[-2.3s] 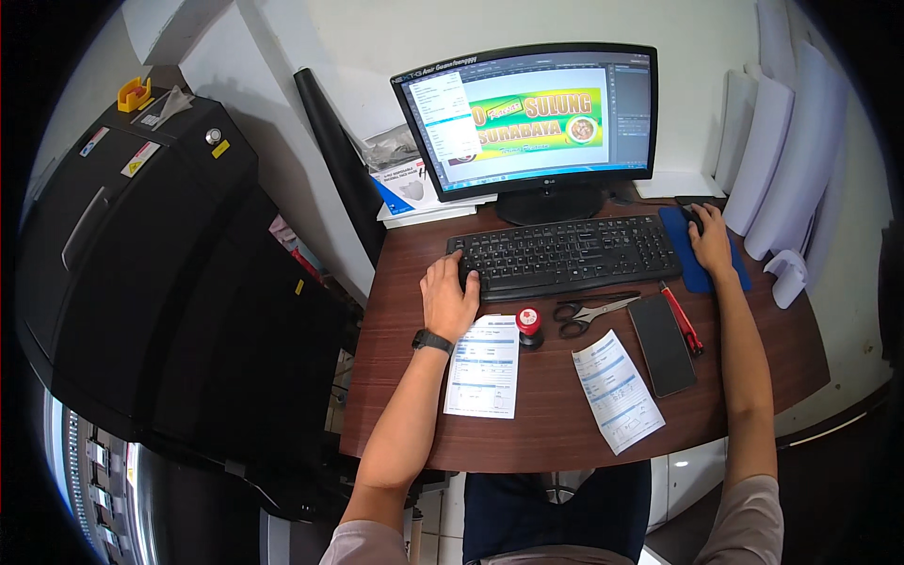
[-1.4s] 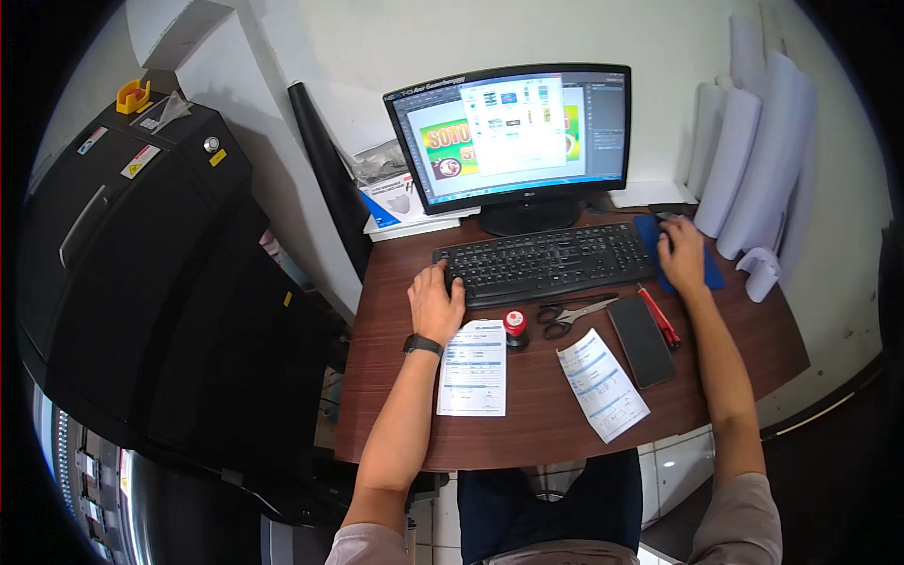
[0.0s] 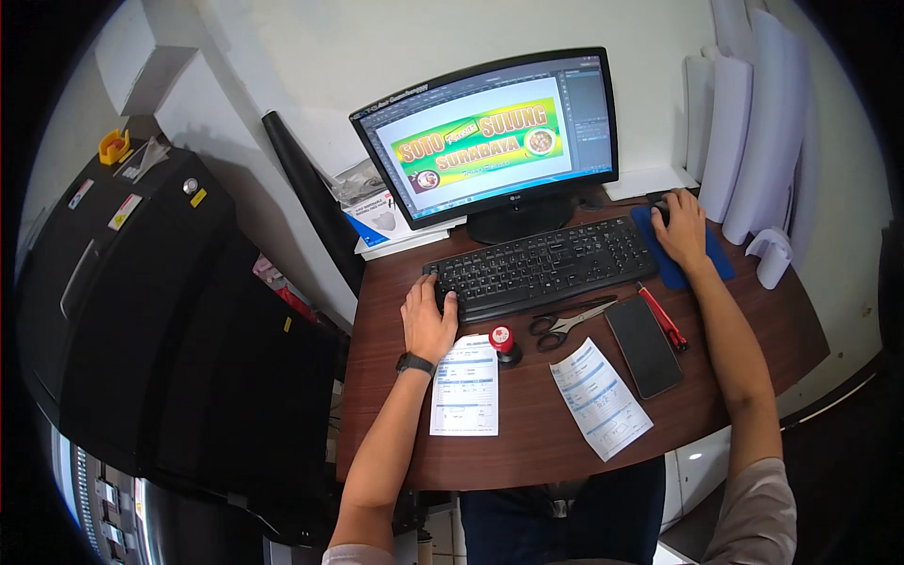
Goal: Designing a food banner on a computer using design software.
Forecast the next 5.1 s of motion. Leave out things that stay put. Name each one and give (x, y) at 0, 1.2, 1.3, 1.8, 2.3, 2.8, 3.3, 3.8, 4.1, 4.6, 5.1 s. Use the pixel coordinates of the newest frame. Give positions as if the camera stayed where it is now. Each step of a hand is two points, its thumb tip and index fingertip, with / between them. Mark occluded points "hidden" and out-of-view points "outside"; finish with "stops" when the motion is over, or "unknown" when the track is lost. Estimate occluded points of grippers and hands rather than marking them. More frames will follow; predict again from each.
left hand: (450, 294)/(432, 275) (464, 304)/(451, 278) stops

